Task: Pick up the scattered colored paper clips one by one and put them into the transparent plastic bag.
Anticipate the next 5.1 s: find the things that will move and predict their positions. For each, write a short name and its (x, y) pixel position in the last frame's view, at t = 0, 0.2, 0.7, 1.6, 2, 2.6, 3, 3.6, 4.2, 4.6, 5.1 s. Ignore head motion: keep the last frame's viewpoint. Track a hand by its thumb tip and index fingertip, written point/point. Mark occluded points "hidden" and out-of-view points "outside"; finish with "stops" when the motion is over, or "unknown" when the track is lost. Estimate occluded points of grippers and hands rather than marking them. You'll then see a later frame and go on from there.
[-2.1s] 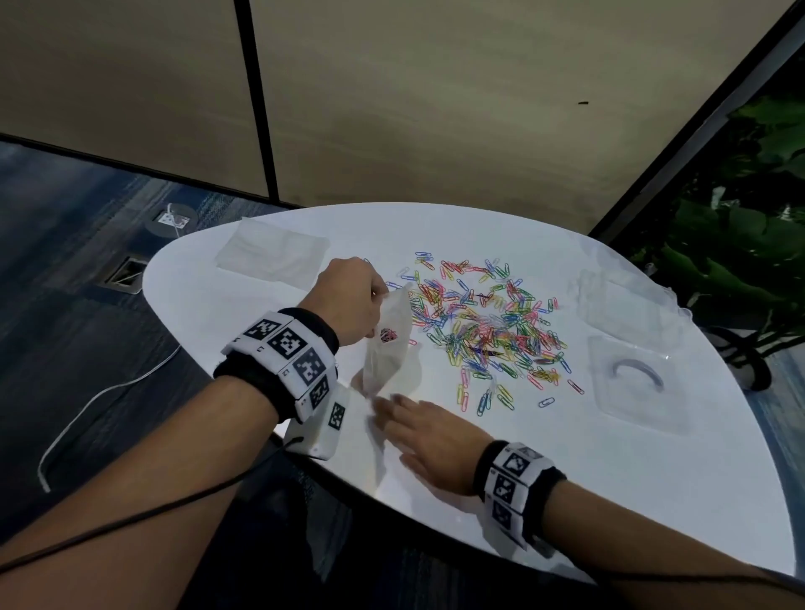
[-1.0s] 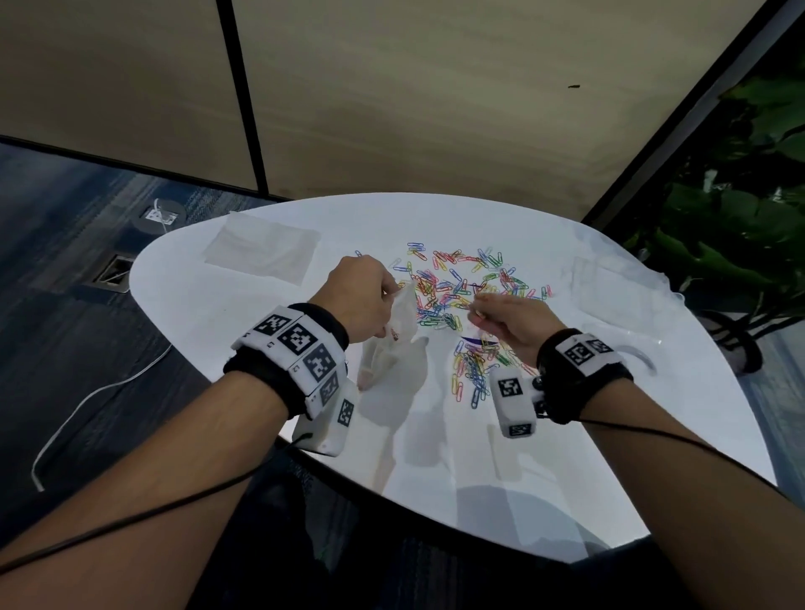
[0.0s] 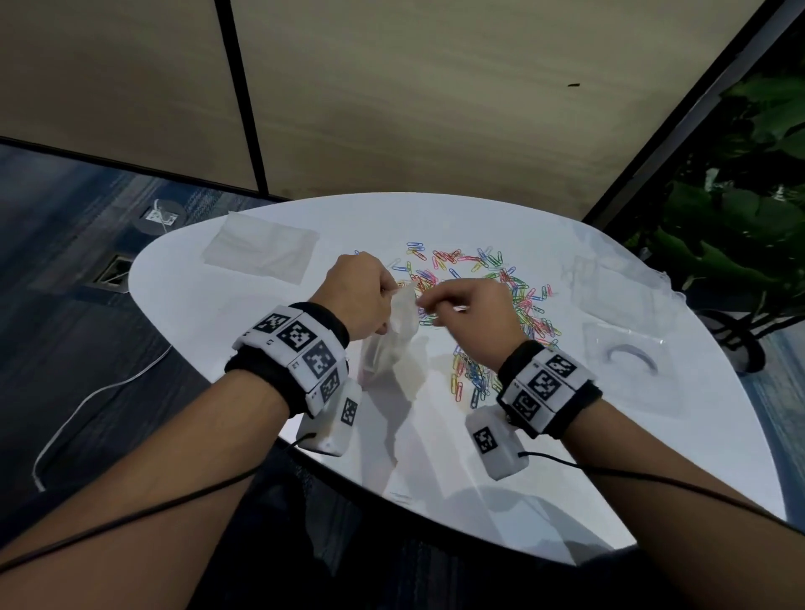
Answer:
transparent plastic bag: (392, 332) (380, 333) (391, 336) (397, 351) (390, 354) (386, 338) (391, 337) (407, 342) (417, 361) (427, 347) (418, 342)
pile of colored paper clips: (488, 302) (479, 307) (487, 305) (496, 305) (496, 305) (496, 305) (489, 307) (487, 308) (510, 284) (510, 284) (486, 305)
left hand: (384, 290)/(394, 301) (374, 287)/(381, 300) (385, 292)/(397, 305) (402, 301)/(410, 313) (395, 299)/(407, 311) (366, 296)/(383, 304) (377, 296)/(393, 302) (407, 305)/(417, 308) (440, 311)/(450, 320) (428, 304)/(436, 319) (412, 295)/(421, 308)
right hand: (447, 306)/(420, 303) (449, 397)/(430, 378) (485, 367)/(473, 350) (430, 319)/(423, 320) (429, 324)/(406, 317) (439, 516)/(412, 467) (499, 380)/(483, 349) (514, 345)/(513, 339) (449, 338)/(439, 330) (474, 318)/(461, 308) (517, 344)/(525, 305)

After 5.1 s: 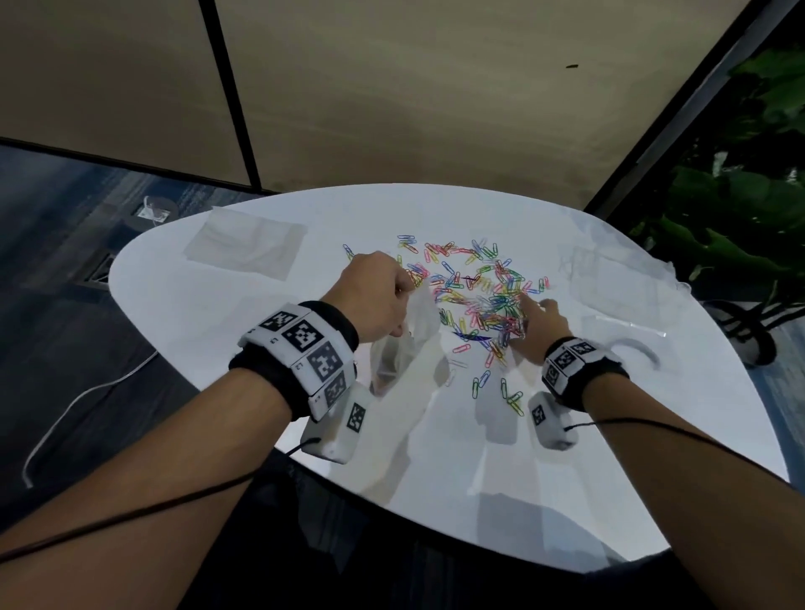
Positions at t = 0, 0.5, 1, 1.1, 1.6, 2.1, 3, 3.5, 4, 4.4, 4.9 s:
transparent plastic bag: (402, 340) (399, 339) (401, 345) (399, 351) (398, 354) (399, 336) (401, 336) (392, 357) (390, 338) stops
pile of colored paper clips: (478, 299) (473, 297) (477, 272) (477, 272) (477, 272) (476, 300) (464, 280) (464, 280) (464, 280) (457, 288) (461, 289)
left hand: (396, 290)/(405, 303) (389, 287)/(403, 301) (401, 290)/(412, 304) (400, 292)/(411, 303) (400, 294)/(410, 307) (394, 288)/(406, 291) (381, 287)/(389, 303) (397, 298)/(409, 312) (371, 289)/(388, 298) stops
right hand: (512, 340)/(521, 299) (509, 328)/(508, 324) (440, 297)/(428, 291) (428, 317)/(420, 307) (423, 315)/(409, 316) (501, 338)/(523, 303) (469, 273)/(460, 264) (423, 315)/(411, 314) (518, 398)/(535, 352) (471, 361)/(486, 324) (483, 326)/(485, 332)

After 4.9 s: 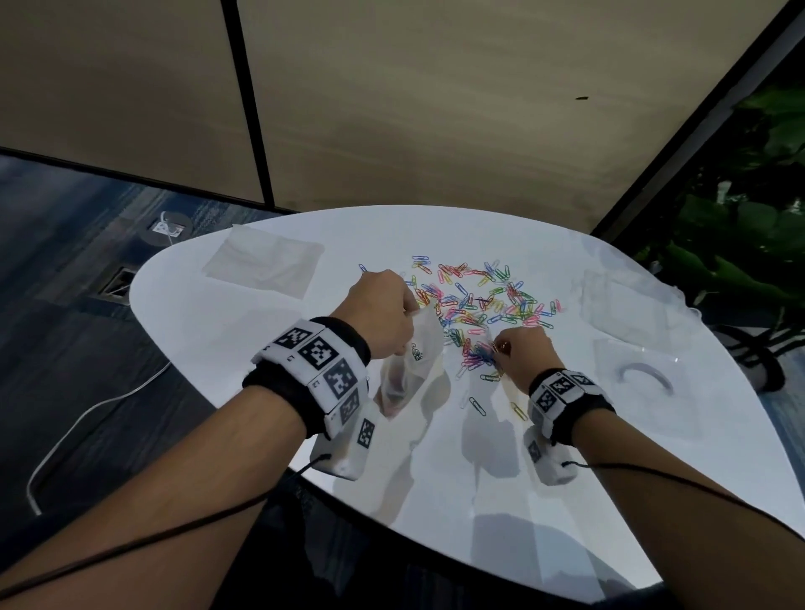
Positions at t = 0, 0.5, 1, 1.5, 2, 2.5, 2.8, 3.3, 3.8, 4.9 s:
transparent plastic bag: (410, 360) (420, 363) (418, 362) (409, 360) (397, 357) (413, 363) (410, 373) (406, 364) (314, 355) (334, 336)
pile of colored paper clips: (481, 312) (491, 302) (491, 302) (482, 315) (476, 304) (493, 302) (493, 302) (493, 302) (452, 312) (417, 307)
left hand: (397, 312)/(411, 321) (412, 320)/(420, 335) (407, 315)/(423, 328) (391, 311)/(410, 320) (377, 309)/(387, 309) (402, 313)/(416, 322) (410, 314)/(420, 323) (394, 310)/(407, 309) (296, 308)/(315, 311) (320, 297)/(339, 302)
right hand: (498, 348)/(500, 354) (465, 330)/(457, 330) (460, 333)/(452, 323) (491, 395)/(503, 357) (472, 343)/(467, 349) (478, 301)/(469, 293) (445, 345)/(433, 336) (449, 325)/(414, 325) (406, 387)/(432, 354) (395, 273)/(389, 277)

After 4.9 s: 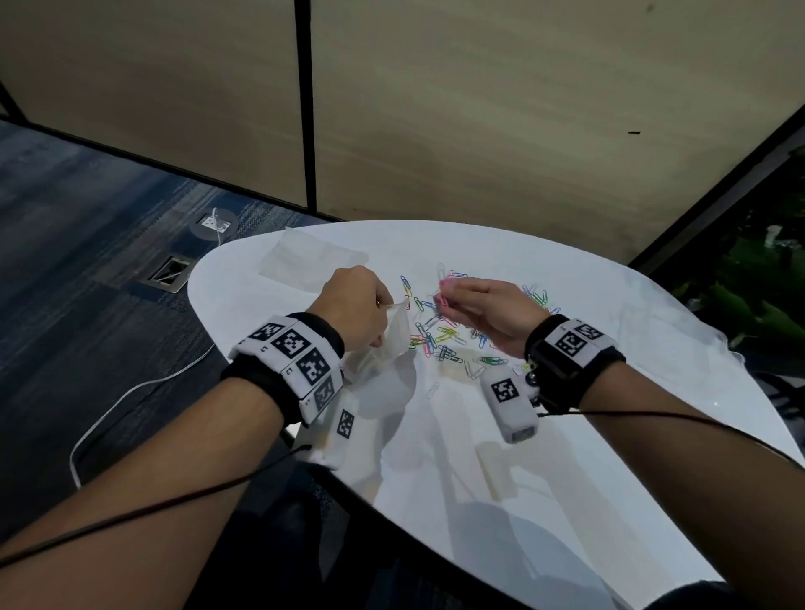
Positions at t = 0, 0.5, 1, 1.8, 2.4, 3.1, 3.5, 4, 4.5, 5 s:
transparent plastic bag: (381, 345) (374, 356) (353, 329) (366, 332) (363, 348) (369, 333) (377, 335) (406, 338) (411, 350) (411, 343)
pile of colored paper clips: (463, 325) (463, 325) (496, 318) (503, 322) (508, 317) (504, 327) (510, 322) (498, 326) (540, 334) (516, 325)
left hand: (372, 306)/(389, 312) (372, 300)/(391, 311) (328, 279)/(344, 282) (352, 291)/(370, 296) (369, 298)/(386, 308) (355, 294)/(372, 301) (360, 303)/(381, 311) (394, 306)/(409, 316) (404, 305)/(415, 316) (392, 303)/(410, 314)
right hand: (446, 290)/(438, 292) (396, 321)/(387, 325) (399, 289)/(399, 275) (461, 339)/(454, 341) (394, 312)/(382, 306) (445, 402)/(435, 361) (501, 373)/(491, 366) (506, 309)/(497, 316) (449, 304)/(438, 307) (494, 404)/(481, 367)

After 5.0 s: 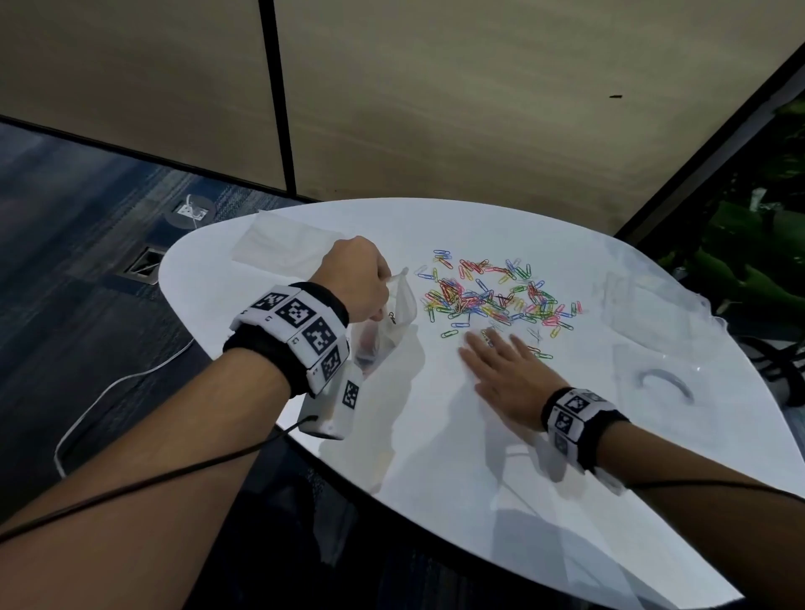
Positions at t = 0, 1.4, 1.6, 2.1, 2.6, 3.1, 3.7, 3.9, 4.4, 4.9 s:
transparent plastic bag: (387, 322) (408, 346) (403, 345) (399, 328) (392, 326) (394, 326) (396, 341) (393, 346) (394, 330) (396, 331)
pile of colored paper clips: (497, 299) (518, 292) (518, 292) (494, 301) (495, 297) (481, 297) (507, 285) (507, 285) (492, 298) (492, 294)
left hand: (366, 281)/(386, 292) (410, 291)/(425, 301) (401, 286)/(419, 298) (375, 281)/(396, 290) (370, 277)/(384, 285) (376, 281)/(389, 290) (392, 284)/(407, 290) (391, 287)/(409, 293) (376, 282)/(394, 293) (380, 281)/(395, 289)
right hand: (477, 380)/(463, 343) (441, 314)/(427, 322) (448, 310)/(424, 322) (498, 389)/(520, 353) (464, 322)/(453, 289) (485, 307)/(484, 305) (420, 309)/(411, 305) (418, 316)/(402, 329) (491, 362)/(523, 331) (489, 321)/(475, 306)

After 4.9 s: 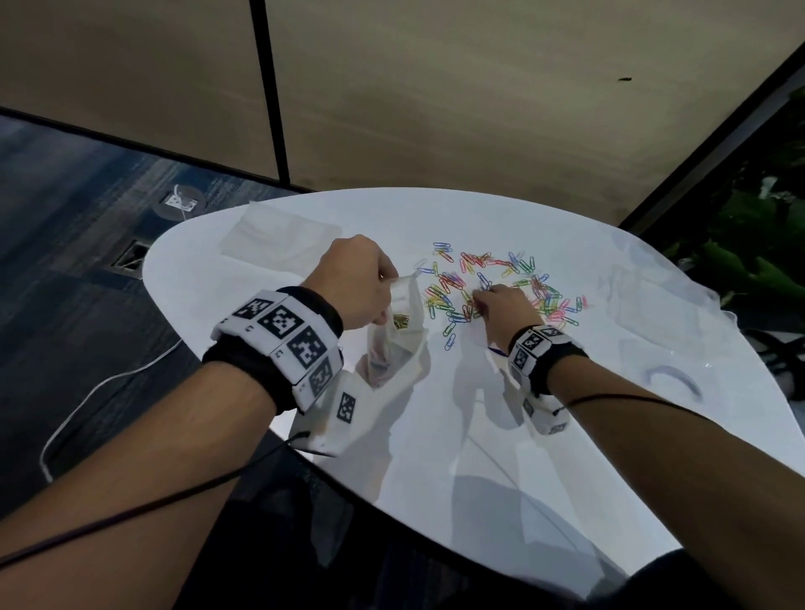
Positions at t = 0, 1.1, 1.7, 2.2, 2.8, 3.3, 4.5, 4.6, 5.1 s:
transparent plastic bag: (396, 331) (393, 338) (374, 315) (380, 316) (389, 317) (384, 317) (382, 319) (384, 319) (376, 315)
pile of colored paper clips: (496, 289) (520, 282) (455, 296) (510, 289) (465, 319) (465, 319) (476, 307) (463, 321) (463, 321)
left hand: (379, 278)/(394, 286) (380, 276)/(397, 278) (348, 266)/(365, 272) (360, 267)/(375, 274) (373, 274)/(390, 283) (363, 272)/(382, 275) (364, 275)/(385, 281) (364, 276)/(387, 283) (349, 272)/(369, 278)
right hand: (491, 317)/(477, 301) (410, 302)/(395, 295) (444, 248)/(443, 233) (445, 321)/(434, 308) (452, 268)/(446, 261) (444, 261)/(420, 265) (482, 282)/(479, 280) (465, 260)/(456, 264) (426, 249)/(406, 246)

